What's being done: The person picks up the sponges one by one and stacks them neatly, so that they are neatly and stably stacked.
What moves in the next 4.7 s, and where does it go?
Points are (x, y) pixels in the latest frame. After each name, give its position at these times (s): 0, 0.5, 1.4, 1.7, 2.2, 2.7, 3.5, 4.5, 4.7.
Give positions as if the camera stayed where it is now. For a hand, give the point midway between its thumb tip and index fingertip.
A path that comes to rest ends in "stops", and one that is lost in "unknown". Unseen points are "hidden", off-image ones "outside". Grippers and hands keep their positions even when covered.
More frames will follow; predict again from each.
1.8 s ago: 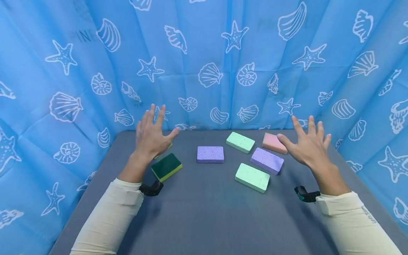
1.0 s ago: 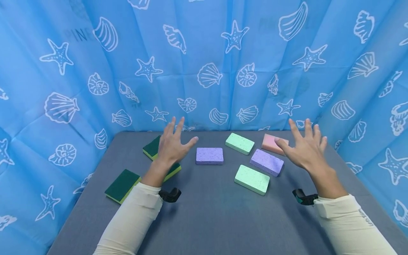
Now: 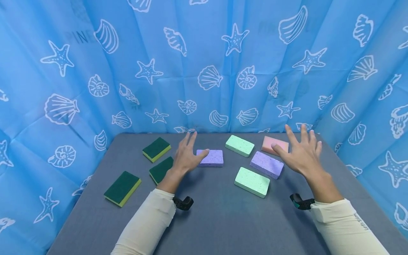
left hand: (206, 141) (207, 146) (208, 154) (205, 155) stops

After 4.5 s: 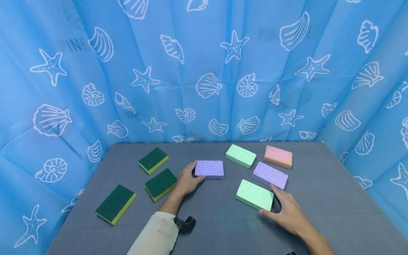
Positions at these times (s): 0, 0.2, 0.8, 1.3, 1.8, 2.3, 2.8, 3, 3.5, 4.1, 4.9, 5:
light green sponge: (255, 196) (255, 196) (255, 195) (256, 189) (253, 181) (243, 174) (239, 170) (236, 168) (230, 164) (224, 160) (216, 160) (216, 161)
right hand: (269, 197) (270, 199) (271, 198) (273, 191) (269, 182) (260, 175) (255, 171) (252, 169) (246, 164) (239, 161) (232, 160) (231, 160)

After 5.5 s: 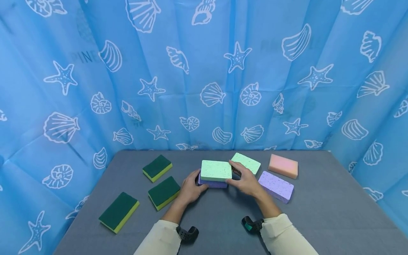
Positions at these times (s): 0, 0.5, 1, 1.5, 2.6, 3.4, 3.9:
right hand: (231, 170) (229, 172) (229, 173) (228, 173) (228, 175) (230, 172) (246, 163)

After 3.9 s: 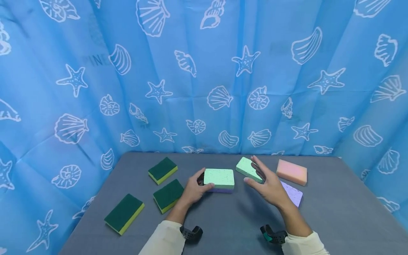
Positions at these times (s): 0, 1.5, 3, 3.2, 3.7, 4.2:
right hand: (253, 167) (308, 171) (302, 192) (301, 194) (299, 198) (298, 199)

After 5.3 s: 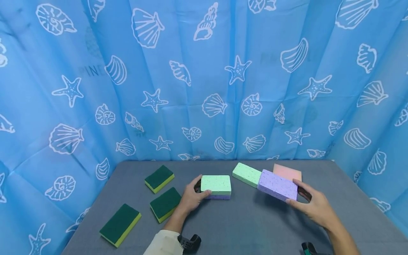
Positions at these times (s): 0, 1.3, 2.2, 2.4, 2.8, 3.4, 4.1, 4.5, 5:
purple sponge: (277, 186) (259, 177) (249, 175) (246, 174) (242, 174) (235, 174) (227, 174) (223, 175) (219, 178)
right hand: (292, 189) (275, 181) (264, 178) (261, 177) (257, 176) (250, 175) (241, 174) (238, 175) (233, 177)

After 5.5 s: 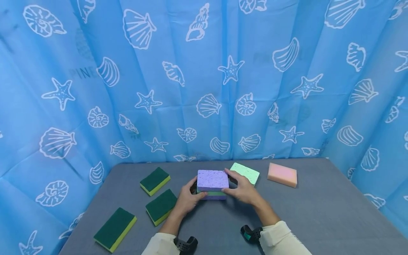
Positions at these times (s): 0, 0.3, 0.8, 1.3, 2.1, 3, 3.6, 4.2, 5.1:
right hand: (227, 179) (227, 179) (226, 179) (227, 180) (228, 179) (263, 162) (261, 171) (258, 178) (262, 174)

